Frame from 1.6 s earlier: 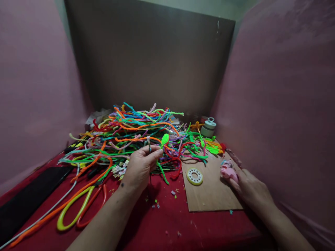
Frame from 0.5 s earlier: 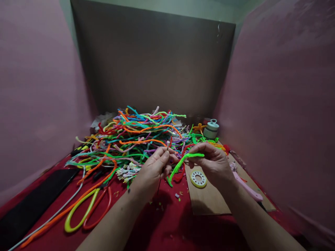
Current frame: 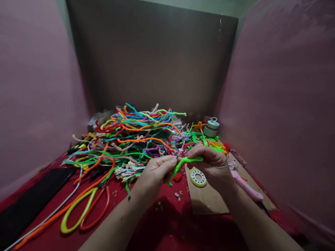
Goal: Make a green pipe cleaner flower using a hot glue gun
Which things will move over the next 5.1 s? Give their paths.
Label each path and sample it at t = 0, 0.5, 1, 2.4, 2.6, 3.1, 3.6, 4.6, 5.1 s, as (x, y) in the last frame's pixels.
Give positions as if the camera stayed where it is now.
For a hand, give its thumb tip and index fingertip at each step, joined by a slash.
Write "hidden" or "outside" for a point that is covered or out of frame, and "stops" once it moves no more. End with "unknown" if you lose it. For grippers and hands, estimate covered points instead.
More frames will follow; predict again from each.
thin wire stem with stamens: hidden hidden hidden hidden hidden (167, 183) (168, 178) (159, 176) (158, 177)
green pipe cleaner petal: (187, 160) (189, 162) (190, 163) (191, 166) (191, 167) (169, 149) (158, 142) (153, 138) (155, 138)
left hand: (178, 160)/(182, 171) (181, 163)/(188, 170) (180, 163)/(187, 174) (182, 168)/(184, 172) (183, 168)/(183, 176) (171, 154)/(179, 167) (164, 151)/(170, 166) (161, 146)/(164, 155) (162, 146)/(165, 155)
right hand: (188, 164)/(190, 159) (191, 164)/(190, 162) (191, 164)/(189, 163) (191, 166)/(190, 167) (190, 168)/(189, 167) (198, 159)/(196, 155) (186, 171)/(180, 170) (201, 141)/(203, 139) (208, 137)/(207, 135)

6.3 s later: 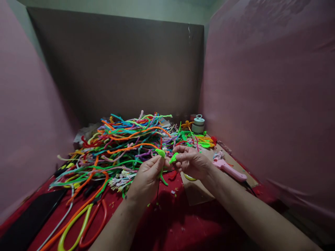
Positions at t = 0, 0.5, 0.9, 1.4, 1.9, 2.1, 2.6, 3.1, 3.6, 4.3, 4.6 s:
pink hot glue gun: (228, 168) (228, 168) (221, 164) (236, 161) (226, 176) (217, 176) (214, 175) (214, 175) (214, 177) (220, 168) (225, 162)
green pipe cleaner petal: (161, 153) (160, 152) (159, 152) (158, 151) (159, 152) (162, 153) (164, 154) (164, 154) (164, 154) (152, 148) (152, 148)
green pipe cleaner petal: (174, 159) (179, 159) (180, 157) (178, 157) (179, 156) (180, 157) (180, 158) (180, 159) (180, 158) (175, 152) (174, 152)
left hand: (165, 157)/(172, 164) (164, 158)/(170, 167) (164, 158)/(168, 166) (163, 157)/(167, 165) (163, 157)/(169, 165) (166, 158)/(171, 166) (167, 158)/(172, 167) (167, 159)/(172, 166) (166, 159)/(172, 167) (158, 154)/(162, 162) (157, 154)/(162, 161)
right hand: (175, 158)/(174, 151) (193, 152)/(189, 150) (223, 168)/(222, 157) (233, 168)/(226, 165) (223, 194)/(214, 184) (213, 192)/(207, 185) (211, 191)/(207, 189) (212, 192)/(205, 187) (213, 192)/(205, 185) (231, 176)/(223, 161) (232, 167)/(228, 159)

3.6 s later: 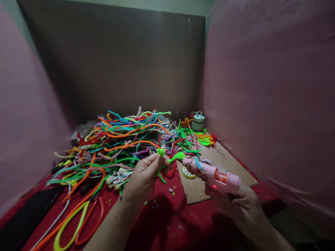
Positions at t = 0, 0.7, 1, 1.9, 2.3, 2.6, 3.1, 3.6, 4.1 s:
pink hot glue gun: (213, 176) (219, 166) (225, 160) (235, 166) stops
thin wire stem with stamens: (156, 177) (155, 175) (156, 175) (162, 170) (162, 182) (164, 181) (168, 180) (168, 182) (167, 182)
green pipe cleaner petal: (161, 152) (148, 146) (149, 145) (153, 152) (164, 154) stops
green pipe cleaner petal: (178, 156) (172, 150) (172, 149) (184, 160) (188, 159) (184, 161) (181, 163) stops
left hand: (163, 157)/(169, 165) (154, 152)/(159, 160) (154, 152)/(159, 159) (160, 158)/(168, 165) (168, 165)/(176, 169) (168, 166)/(171, 169) (171, 166)/(172, 164) stops
right hand: (211, 191)/(203, 184) (230, 175)/(222, 160) (231, 166)/(228, 157) (188, 162)/(186, 159) (193, 157)/(190, 158) (188, 159)/(185, 159) (184, 162)/(181, 163) stops

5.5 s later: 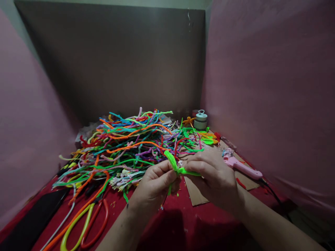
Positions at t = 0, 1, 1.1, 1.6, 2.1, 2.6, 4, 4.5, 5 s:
thin wire stem with stamens: (170, 187) (168, 181) (170, 181) (177, 189) (173, 175) (172, 171) (176, 189) (177, 190) (174, 191)
green pipe cleaner petal: (172, 160) (156, 155) (158, 155) (162, 155) (161, 156) (165, 152) (161, 147) (161, 148) (167, 151)
green pipe cleaner petal: (188, 172) (175, 155) (178, 155) (178, 165) (172, 171) (164, 173) (152, 154) (153, 153) (156, 155)
left hand: (179, 171)/(181, 175) (168, 165)/(171, 160) (171, 165)/(173, 160) (174, 169)/(176, 165) (177, 172)/(175, 165) (173, 173)/(174, 162) (167, 161)/(168, 161) (168, 160)/(168, 161) (169, 164)/(171, 164)
right hand: (188, 172)/(183, 174) (174, 181)/(170, 175) (168, 183)/(163, 177) (173, 177)/(173, 191) (177, 175)/(174, 186) (178, 175)/(175, 182) (207, 137)/(208, 135) (209, 137)/(210, 134) (208, 125)/(205, 124)

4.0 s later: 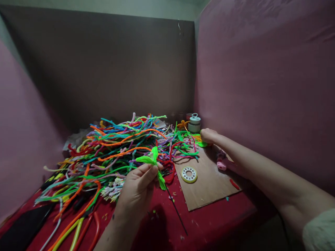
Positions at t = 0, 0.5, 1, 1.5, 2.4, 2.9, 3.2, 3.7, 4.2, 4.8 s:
pink hot glue gun: (224, 165) (224, 165) (224, 165) (224, 165) (228, 160) (230, 174) (222, 182) (220, 184) (219, 185) (235, 176)
thin wire stem with stamens: (171, 196) (172, 197) (169, 198) (178, 198) (179, 201) (179, 200) stops
green pipe cleaner petal: (155, 153) (155, 154) (161, 157) (171, 161) (168, 160) stops
green pipe cleaner petal: (146, 160) (146, 160) (149, 162) (161, 168) (162, 167) (164, 168) stops
green pipe cleaner petal: hidden (202, 133) (196, 133) (182, 166) (182, 162) stops
left hand: (161, 167)/(162, 167) (162, 167)/(162, 167) (163, 170)/(165, 170) (174, 177)/(176, 177) (174, 174)/(174, 173) stops
right hand: (201, 140)/(202, 138) (203, 140)/(204, 137) (201, 129)/(198, 128) (189, 163)/(189, 163) (231, 166)/(228, 155) (231, 190)/(221, 177) (225, 200)/(213, 183) (223, 202)/(211, 184) (222, 202)/(210, 182) (232, 191)/(223, 175)

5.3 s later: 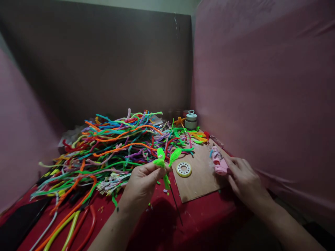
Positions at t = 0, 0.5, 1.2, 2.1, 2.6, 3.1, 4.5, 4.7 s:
pink hot glue gun: (219, 163) (220, 164) (226, 168) (226, 168) (226, 168) hidden (219, 164) (221, 165)
green pipe cleaner petal: (161, 154) (162, 154) (167, 159) (161, 157) (161, 156) (166, 160) (163, 157) (161, 157)
green pipe cleaner petal: (159, 163) (161, 166) (163, 168) (164, 165) (162, 163) (170, 167) (166, 164) (165, 163)
green pipe cleaner petal: (175, 155) (177, 156) (176, 169) hidden hidden hidden hidden hidden
green pipe cleaner petal: hidden hidden hidden (197, 131) (199, 135) (181, 171) (180, 160) (180, 159)
left hand: (166, 168)/(169, 167) (167, 171)/(170, 171) (172, 176)/(174, 177) (169, 172)/(173, 172) (168, 170)/(171, 170) (174, 175)/(178, 175) (171, 173)/(173, 174) (171, 171)/(173, 171)
right hand: (228, 171)/(221, 157) (225, 166)/(221, 158) (184, 165)/(176, 163) (200, 140)/(198, 141) (203, 132)/(203, 137) (182, 164)/(184, 169) (220, 165)/(220, 155) (221, 171)/(220, 162)

